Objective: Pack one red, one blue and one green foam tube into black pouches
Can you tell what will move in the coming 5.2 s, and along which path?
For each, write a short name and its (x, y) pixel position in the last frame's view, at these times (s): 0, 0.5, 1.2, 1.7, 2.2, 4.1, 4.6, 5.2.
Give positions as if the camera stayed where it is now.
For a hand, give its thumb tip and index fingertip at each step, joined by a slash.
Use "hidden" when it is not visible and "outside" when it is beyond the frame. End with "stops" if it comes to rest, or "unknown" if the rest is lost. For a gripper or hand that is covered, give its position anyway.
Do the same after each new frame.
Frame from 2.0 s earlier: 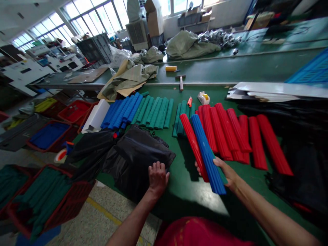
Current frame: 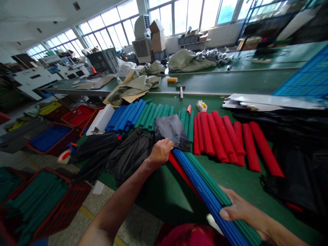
bundle of red, blue and green foam tubes: (209, 191) (214, 194) (212, 193) (210, 195) (218, 202) (276, 214) hidden outside
black drawstring pouch: (171, 131) (172, 130) (174, 136) (169, 143) (185, 143) (254, 206) outside outside
left hand: (174, 148)/(174, 151) (184, 156)/(183, 160) (173, 166)/(176, 165) (191, 160)/(186, 152) (203, 171)/(203, 176) (254, 179)/(240, 178) unknown
right hand: (223, 214)/(203, 185) (220, 201)/(202, 184) (219, 192)/(203, 187) (214, 200)/(197, 184) (217, 209)/(203, 187) outside outside outside

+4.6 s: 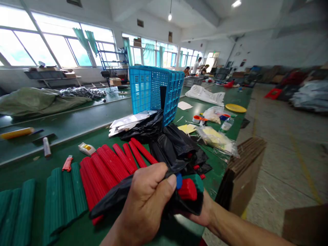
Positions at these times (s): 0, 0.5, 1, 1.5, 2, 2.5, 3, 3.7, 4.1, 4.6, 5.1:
bundle of red, blue and green foam tubes: (188, 188) (199, 148) hidden hidden hidden hidden hidden hidden hidden hidden hidden
black drawstring pouch: (128, 195) (184, 139) (186, 137) (179, 137) (179, 137) (179, 137) (179, 137) hidden hidden hidden hidden
red foam tube: (145, 152) (145, 152) (145, 152) (145, 152) (144, 152) (143, 156) (131, 179) (73, 219) (78, 218) stops
green foam tube: (48, 208) (48, 208) (48, 208) (48, 208) (48, 208) (48, 208) (48, 208) (91, 201) (98, 201) (99, 207) (99, 206)
left hand: (174, 177)/(168, 197) (192, 149)/(190, 150) (180, 160)/(178, 161) outside/(111, 241) outside (91, 231)/(87, 227) (59, 215)/(50, 222) (84, 244)/(84, 239) outside unknown
right hand: (182, 177)/(167, 188) (197, 137)/(190, 139) (196, 134)/(194, 138) unknown

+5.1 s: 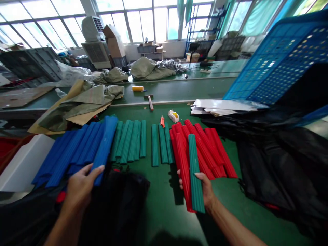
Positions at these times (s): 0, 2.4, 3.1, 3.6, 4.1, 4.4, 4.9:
red foam tube: (184, 172) hidden (234, 228) outside outside outside outside
green foam tube: (195, 173) hidden (281, 243) outside outside outside outside
blue foam tube: (105, 150) hidden (259, 231) outside outside outside outside
black drawstring pouch: (120, 208) (157, 230) (149, 222) (143, 224) (144, 219) (149, 206) (151, 209)
blue foam tube: (99, 145) (121, 131) stops
left hand: (102, 164)/(98, 166) (156, 177)/(154, 176) outside outside outside outside outside

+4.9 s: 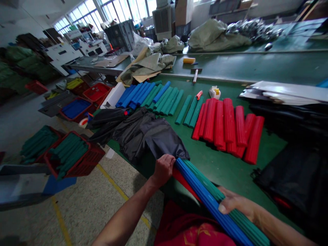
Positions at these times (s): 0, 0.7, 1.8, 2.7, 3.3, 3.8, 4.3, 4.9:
red foam tube: (187, 186) hidden (221, 185) (202, 157) (215, 153) (241, 166) (261, 187) hidden
green foam tube: (220, 198) (234, 206) (223, 164) (193, 121) (201, 131) (222, 148) (259, 168) hidden
blue foam tube: (210, 200) (226, 211) (205, 169) (182, 142) (186, 154) (217, 178) (254, 192) hidden
black drawstring pouch: (165, 140) (181, 148) (185, 151) (169, 145) (194, 166) (231, 193) (263, 209) outside
left hand: (174, 159)/(174, 162) (202, 177)/(201, 181) (191, 154)/(189, 163) (161, 126)/(163, 134) (177, 132)/(174, 145) (210, 146)/(198, 158) (243, 154)/(225, 163) unknown
right hand: (225, 210)/(209, 200) (224, 201)/(215, 195) (223, 152)/(211, 178) (190, 145)/(198, 150) (219, 150)/(233, 163) (270, 171)/(287, 195) (298, 200)/outside unknown

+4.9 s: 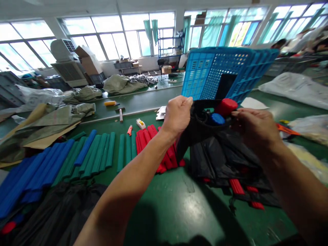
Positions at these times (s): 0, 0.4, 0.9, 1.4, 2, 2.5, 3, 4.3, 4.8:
red foam tube: (227, 107) (211, 172) (204, 180) stops
black drawstring pouch: (200, 130) (198, 151) (187, 154) stops
black drawstring pouch: hidden (199, 113) (198, 115) (187, 116) outside (93, 230) (83, 242) (98, 208) (98, 208)
red foam tube: (139, 157) (139, 157) (139, 157) (139, 157) (139, 157) (139, 157) (139, 157) (128, 148) (115, 157)
green foam tube: hidden hidden hidden hidden hidden (75, 163) (75, 163) (70, 147) (81, 146)
left hand: (190, 101)/(187, 112) (184, 158)/(184, 165) unknown
right hand: (228, 117)/(233, 122) (218, 166)/(219, 170) (213, 118)/(211, 111) (196, 108)/(195, 111) (77, 200)/(106, 189) (120, 177)/(125, 180) (130, 219)/(129, 219) (123, 150)/(125, 149) (111, 157)/(110, 158)

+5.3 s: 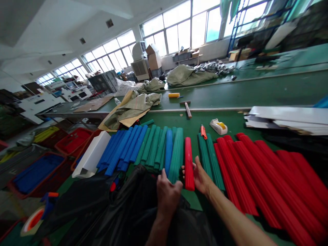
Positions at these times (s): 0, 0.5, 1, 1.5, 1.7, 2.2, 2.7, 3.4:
black drawstring pouch: (187, 229) (187, 229) (187, 229) (187, 229) (187, 229) outside outside outside
red foam tube: (189, 164) (197, 160) (230, 210) outside outside outside outside outside
blue foam tube: (168, 152) (210, 181) (246, 225) outside outside outside outside hidden
green foam tube: (176, 155) (232, 209) outside hidden hidden hidden hidden hidden
left hand: (176, 181)/(168, 169) outside/(222, 230) outside outside outside outside outside outside
right hand: (195, 157)/(186, 163) (222, 182)/(202, 182) (265, 241)/(242, 236) outside outside unknown

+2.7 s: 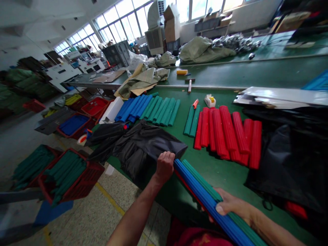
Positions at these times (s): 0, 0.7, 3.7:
black drawstring pouch: (161, 146) (183, 142) (201, 167)
red foam tube: (192, 193) (206, 200) (223, 223)
blue foam tube: (211, 204) (222, 210) (253, 233)
green foam tube: (220, 200) (237, 211) hidden
left hand: (171, 157)/(173, 159) (193, 166)/(194, 169) (199, 193)/(191, 199)
right hand: (220, 210)/(204, 197) (217, 195)/(204, 187) (248, 199)/(270, 212)

